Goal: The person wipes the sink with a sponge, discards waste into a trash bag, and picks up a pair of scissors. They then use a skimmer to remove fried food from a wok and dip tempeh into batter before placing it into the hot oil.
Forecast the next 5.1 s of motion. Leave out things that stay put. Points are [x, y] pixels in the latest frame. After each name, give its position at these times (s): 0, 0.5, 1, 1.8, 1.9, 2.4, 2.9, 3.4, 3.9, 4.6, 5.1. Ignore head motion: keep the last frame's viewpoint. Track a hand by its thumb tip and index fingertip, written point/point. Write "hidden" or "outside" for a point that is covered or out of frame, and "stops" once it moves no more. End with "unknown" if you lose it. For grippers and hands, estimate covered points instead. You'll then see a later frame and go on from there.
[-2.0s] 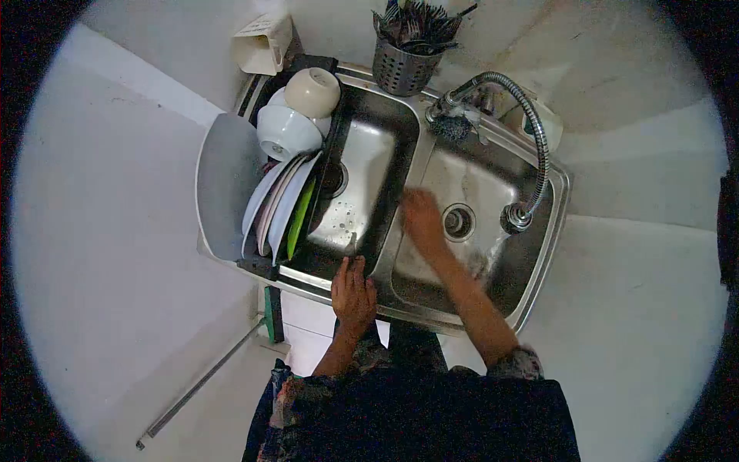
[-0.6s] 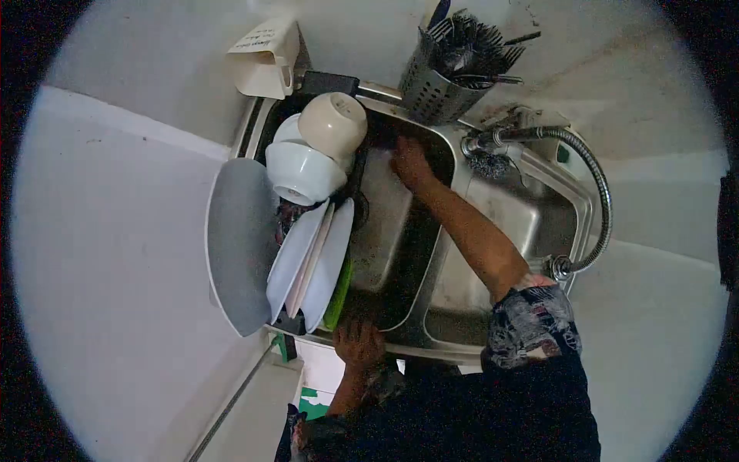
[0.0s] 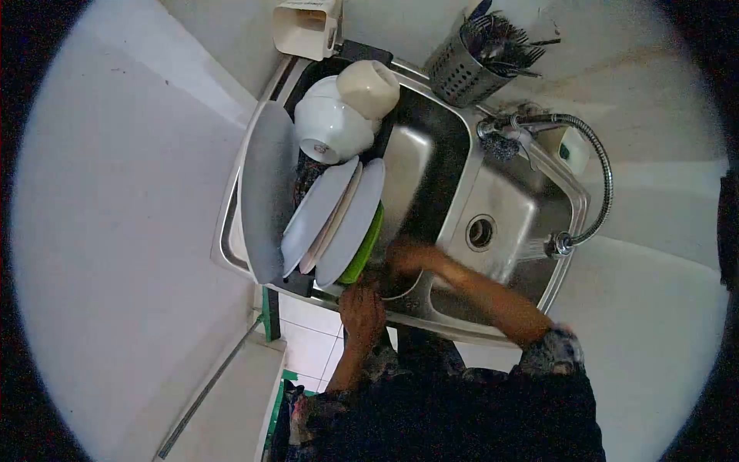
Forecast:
dark scouring sponge: [395, 260] [403, 206] [409, 159] [421, 156] [441, 139] [408, 260] [418, 316] [498, 299] [432, 288] [557, 211] [534, 287]
right hand: [393, 253]/[395, 248] [353, 239]/[350, 230] [408, 152]/[408, 150] [413, 172]/[415, 169] [433, 154]/[436, 147] [409, 266]/[410, 259] [424, 324]/[413, 314] [500, 302]/[502, 295] [439, 282]/[441, 268] [552, 225]/[556, 215] [533, 282]/[533, 275]

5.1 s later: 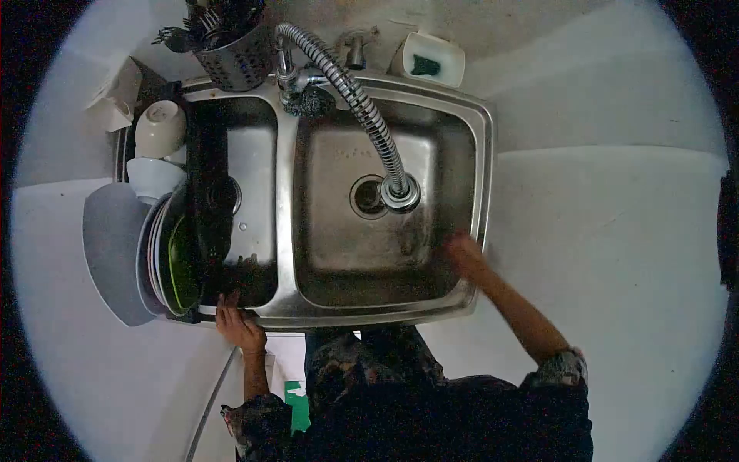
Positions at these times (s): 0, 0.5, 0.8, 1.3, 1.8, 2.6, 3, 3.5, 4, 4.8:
dark scouring sponge: [451, 243] [431, 260] [476, 110] [473, 222] [446, 232] [311, 133] [310, 224] [317, 207] [324, 191] [317, 258]
right hand: [448, 237]/[447, 229] [432, 252]/[433, 245] [469, 124]/[468, 114] [470, 217]/[472, 210] [446, 226]/[444, 218] [311, 135]/[318, 124] [316, 230]/[311, 229] [340, 117]/[361, 108] [346, 191]/[343, 174] [327, 252]/[316, 240]

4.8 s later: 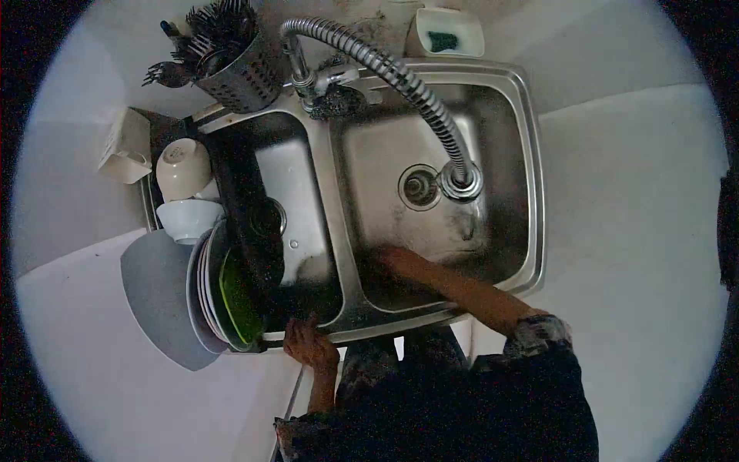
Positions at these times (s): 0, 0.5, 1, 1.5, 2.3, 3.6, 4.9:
dark scouring sponge: [376, 261] [428, 245] [474, 229] [496, 129] [471, 204] [371, 255] hidden
right hand: [386, 252]/[373, 242] [454, 169]/[451, 157] [481, 220]/[474, 209] [490, 134]/[487, 123] [477, 208]/[473, 194] [376, 255]/[369, 245] [349, 167]/[353, 158]

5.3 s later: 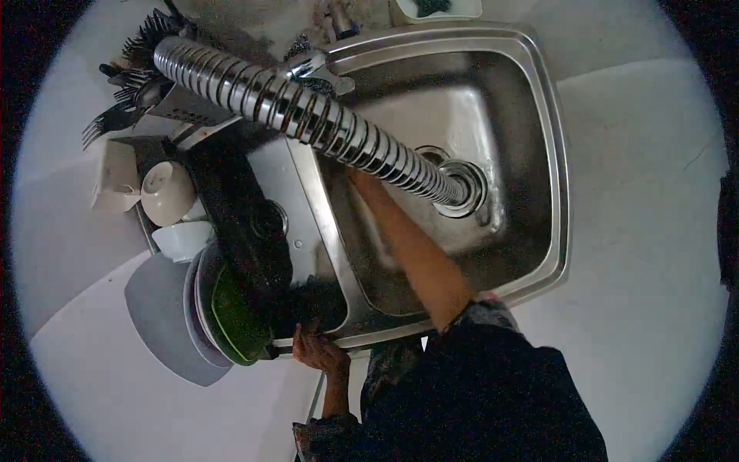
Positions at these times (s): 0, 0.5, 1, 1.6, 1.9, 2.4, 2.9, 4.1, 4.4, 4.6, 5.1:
dark scouring sponge: hidden [334, 136] [460, 234] [350, 102] [468, 106] [488, 79] [515, 44] [494, 253] [533, 270] [438, 309] [511, 227]
right hand: [333, 143]/[339, 135] [345, 139]/[342, 128] [468, 229]/[454, 223] [377, 108]/[359, 104] [463, 107]/[462, 98] [349, 62]/[345, 51] [517, 47]/[505, 28] [501, 259]/[497, 246] [533, 268]/[534, 258] [443, 309]/[441, 298] [506, 229]/[510, 221]

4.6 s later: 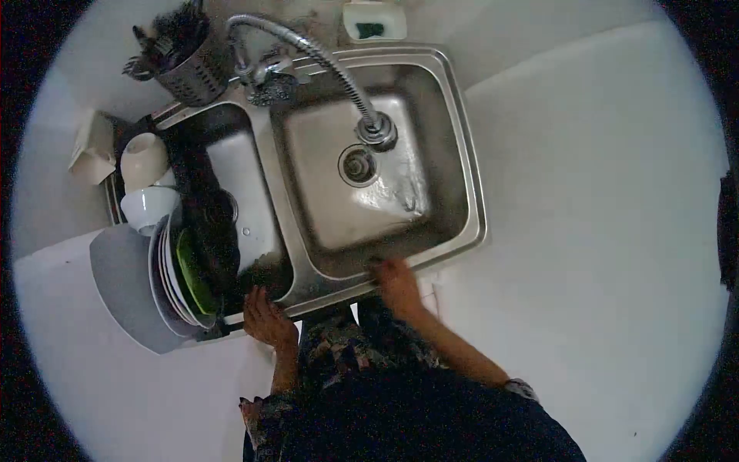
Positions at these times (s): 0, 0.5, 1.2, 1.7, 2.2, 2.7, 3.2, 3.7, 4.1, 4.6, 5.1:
dark scouring sponge: [376, 270] [435, 210] [417, 219] [306, 209] [318, 215] [405, 139] [435, 207] [438, 130] [438, 228] [414, 213] [327, 251]
right hand: [380, 269]/[377, 260] [430, 212]/[434, 206] [418, 228]/[416, 221] [303, 196]/[300, 199] [319, 204]/[318, 208] [414, 147]/[410, 141] [435, 198]/[432, 191] [434, 131]/[432, 126] [444, 227]/[431, 220] [405, 205]/[408, 200] [327, 250]/[327, 243]

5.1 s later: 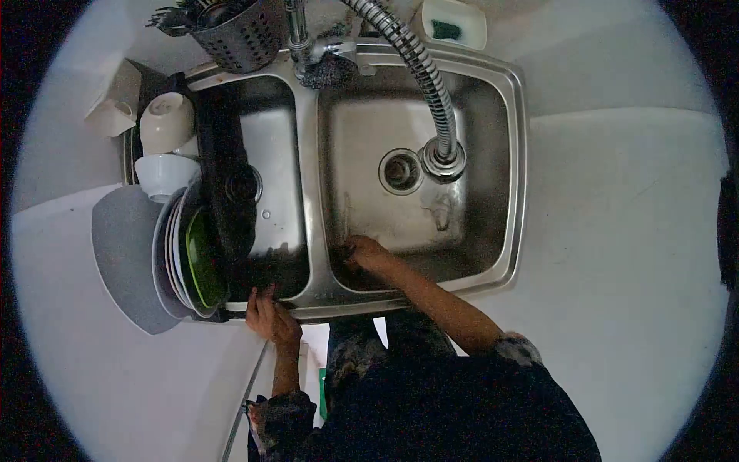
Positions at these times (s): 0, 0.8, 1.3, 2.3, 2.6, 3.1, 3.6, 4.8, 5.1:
dark scouring sponge: [348, 253] [335, 187] [349, 167] [445, 160] [428, 231] [487, 105] [519, 72] [416, 181] [383, 206]
right hand: [348, 253]/[350, 245] [343, 192]/[340, 175] [357, 178]/[346, 160] [443, 163]/[443, 154] [423, 230]/[421, 222] [486, 102]/[489, 94] [523, 78]/[520, 59] [422, 169]/[417, 168] [382, 181]/[382, 193]

